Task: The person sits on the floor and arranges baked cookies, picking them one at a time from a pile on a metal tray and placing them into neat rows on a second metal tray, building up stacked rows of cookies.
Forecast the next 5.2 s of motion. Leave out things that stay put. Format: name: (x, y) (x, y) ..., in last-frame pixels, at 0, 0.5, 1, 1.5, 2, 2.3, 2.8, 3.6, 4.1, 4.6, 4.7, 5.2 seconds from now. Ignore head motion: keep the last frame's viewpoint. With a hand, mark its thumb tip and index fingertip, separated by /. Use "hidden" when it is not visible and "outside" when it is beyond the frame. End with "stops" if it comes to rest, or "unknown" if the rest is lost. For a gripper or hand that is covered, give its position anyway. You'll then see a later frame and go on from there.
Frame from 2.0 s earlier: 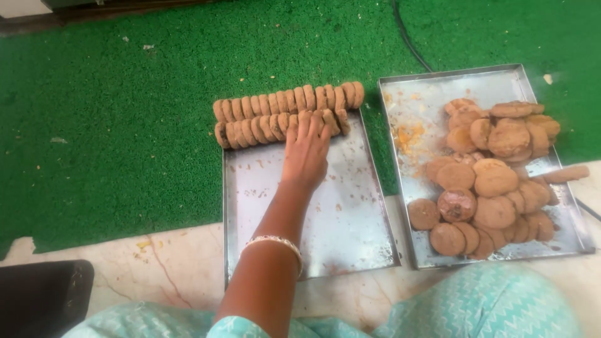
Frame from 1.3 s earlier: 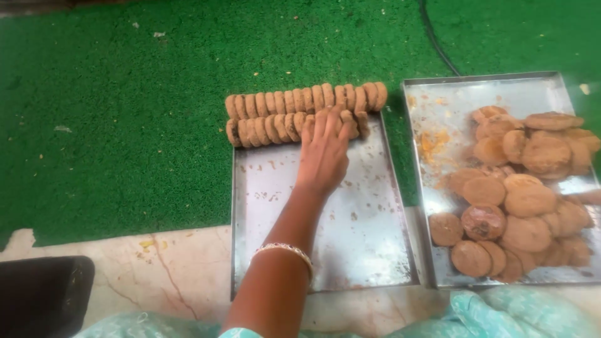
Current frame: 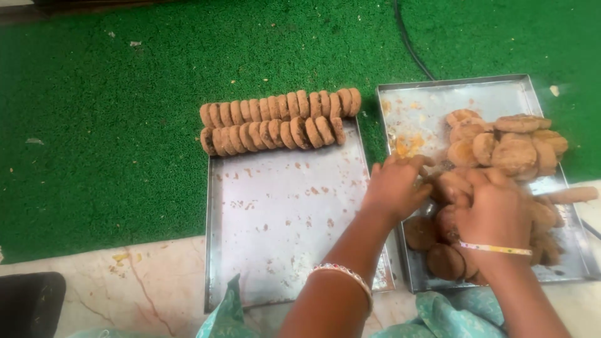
round brown cookie: (454, 186) (429, 158) (360, 133) (347, 130) (343, 128) (347, 125) (342, 123) (345, 122) (348, 122) (398, 130) (413, 134) (445, 165)
left hand: (426, 190)/(429, 167) (431, 167)/(418, 153) (360, 141)/(355, 126) (339, 138)/(344, 126) (331, 136)/(340, 118) (322, 142)/(329, 113) (320, 132)/(328, 115) (331, 133)/(334, 109) (338, 137)/(335, 110) (389, 143)/(395, 120) (407, 147)/(412, 130) (443, 180)/(439, 159)
right hand: (455, 193)/(459, 173) (438, 165)/(445, 146) (362, 136)/(368, 125) (351, 130)/(357, 123) (341, 132)/(351, 122) (353, 128)/(352, 116) (347, 125)/(346, 115) (341, 125)/(344, 112) (346, 126)/(353, 114) (392, 137)/(395, 130) (407, 141)/(411, 135) (459, 167)/(451, 161)

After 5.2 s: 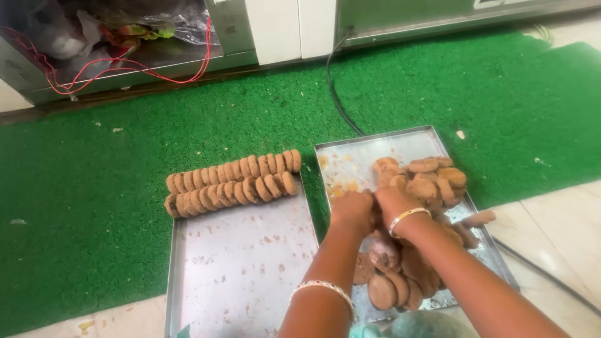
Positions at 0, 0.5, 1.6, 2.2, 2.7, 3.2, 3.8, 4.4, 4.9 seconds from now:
round brown cookie: (375, 208) hidden (401, 218) stops
round brown cookie: hidden (375, 205) (307, 182) (305, 182) (303, 180) (303, 180) (303, 182) (302, 183) (300, 195)
left hand: (373, 221)/(368, 204) (371, 215)/(363, 199) (301, 191)/(300, 177) (295, 185)/(297, 173) (295, 179)/(300, 157) (294, 174)/(300, 163) (286, 178)/(293, 170) (288, 193)/(294, 175) (287, 198)/(296, 171)
right hand: (384, 209)/(379, 205) (384, 206)/(373, 199) (303, 187)/(312, 183) (300, 185)/(306, 179) (303, 189)/(305, 170) (305, 188)/(306, 169) (300, 191)/(303, 178) (301, 188)/(303, 176) (304, 196)/(310, 185)

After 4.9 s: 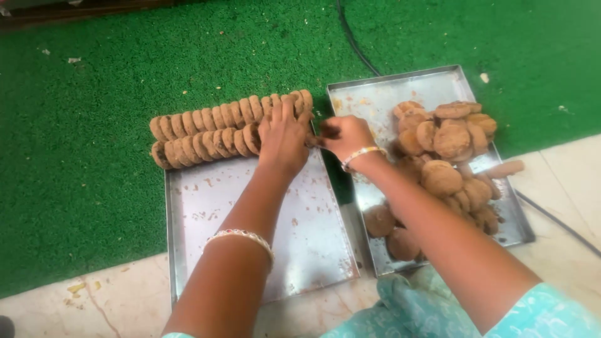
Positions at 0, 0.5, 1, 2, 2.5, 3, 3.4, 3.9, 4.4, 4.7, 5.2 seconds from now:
round darker brown cookie: (379, 221) (379, 221) (379, 221) (399, 198) (388, 178) (359, 147) (262, 170) (193, 183) (173, 179) (172, 178) (168, 183)
left hand: (299, 142)/(309, 110) (321, 163)/(336, 145) (334, 164)/(342, 147) (390, 220)/(384, 187) (376, 187)/(375, 159) (347, 161)/(344, 141) (253, 182)/(251, 169) (186, 192)/(181, 170) (167, 192)/(158, 158) (171, 192)/(141, 146) (243, 166)/(244, 153)
right hand: (316, 139)/(322, 128) (343, 148)/(343, 140) (354, 160)/(353, 150) (390, 229)/(381, 183) (388, 175)/(382, 158) (348, 152)/(355, 144) (255, 172)/(262, 169) (191, 187)/(193, 179) (173, 185)/(180, 178) (184, 180)/(184, 172) (249, 162)/(254, 159)

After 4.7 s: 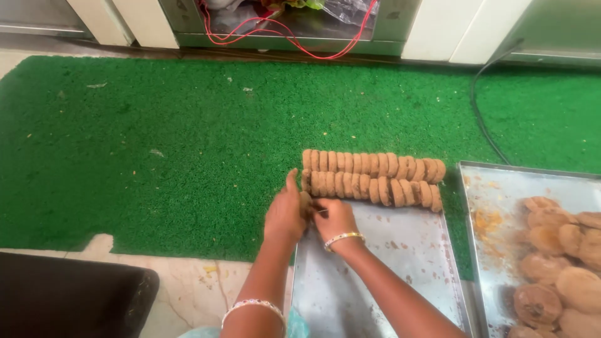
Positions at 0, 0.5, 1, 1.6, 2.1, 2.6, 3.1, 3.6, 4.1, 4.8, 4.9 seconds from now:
round brown cookie: (548, 217) (548, 217) (546, 216) (543, 215) (536, 209) (411, 211) (331, 216) (314, 213) (316, 209) (311, 208) (311, 208)
left hand: (303, 217)/(294, 173) (367, 214)/(371, 202) (478, 220)/(485, 208) (528, 236)/(526, 215) (542, 234)/(537, 208) (417, 215)/(408, 205) (327, 205)/(315, 204) (308, 202)/(288, 189) (315, 196)/(298, 194) (360, 197)/(343, 176) (382, 197)/(368, 176)
right hand: (313, 210)/(313, 203) (372, 211)/(376, 209) (509, 219)/(505, 209) (558, 218)/(547, 204) (554, 207)/(546, 199) (422, 210)/(420, 200) (333, 229)/(333, 211) (310, 224)/(313, 208) (312, 217)/(318, 205) (375, 201)/(368, 199) (399, 196)/(395, 193)

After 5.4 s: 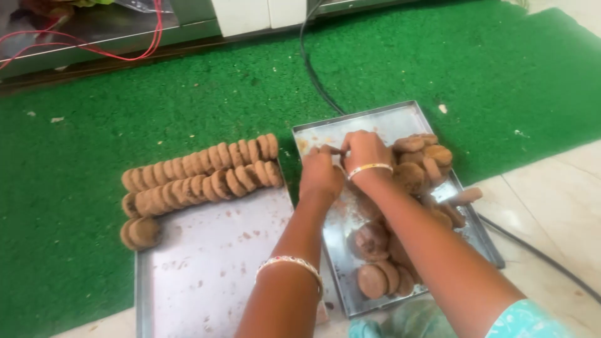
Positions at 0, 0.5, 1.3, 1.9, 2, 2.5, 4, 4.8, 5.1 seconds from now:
round brown cookie: (349, 152) (357, 152) (308, 151) (212, 208) (203, 210) (183, 216) (168, 228) stops
round brown cookie: (389, 170) (389, 170) (389, 170) (389, 170) (389, 170) (389, 170) (389, 170) (394, 168) (403, 168)
left hand: (335, 169)/(335, 152) (360, 163)/(349, 150) (320, 168)/(309, 149) (207, 221)/(199, 204) (196, 223)/(190, 209) (166, 227)/(166, 221) (223, 214)/(229, 196) (384, 187)/(372, 167) (395, 185)/(392, 176)
right hand: (345, 156)/(343, 152) (362, 142)/(363, 140) (308, 150)/(324, 139) (208, 205)/(226, 193) (200, 210)/(217, 198) (186, 218)/(192, 202) (240, 208)/(231, 198) (395, 168)/(397, 150) (398, 173)/(410, 160)

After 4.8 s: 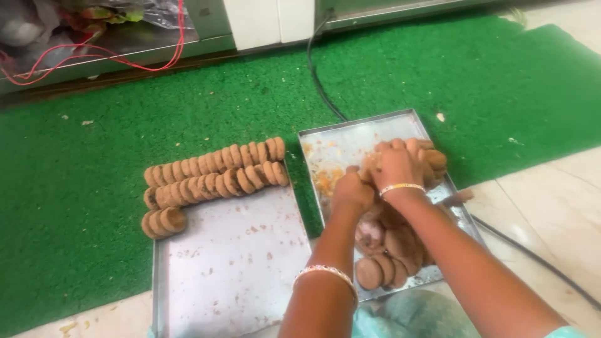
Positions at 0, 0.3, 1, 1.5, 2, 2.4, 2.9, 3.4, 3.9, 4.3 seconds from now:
round brown cookie: (373, 169) (383, 169) (374, 173) (287, 171) (202, 206) (179, 213) (182, 214) (177, 214) stops
left hand: (365, 187)/(355, 169) (375, 184)/(374, 177) (369, 183)/(368, 169) (300, 181)/(292, 169) (210, 212)/(203, 204) (179, 218)/(176, 212) (148, 227)/(142, 212) (158, 229)/(140, 201) (227, 211)/(232, 184) (293, 191)/(299, 167)
right hand: (373, 168)/(375, 152) (377, 173)/(388, 162) (372, 175)/(380, 148) (288, 177)/(314, 138) (217, 202)/(245, 184) (193, 210)/(217, 200) (193, 223)/(195, 207) (191, 227)/(195, 204) (242, 200)/(243, 188) (315, 178)/(308, 169)

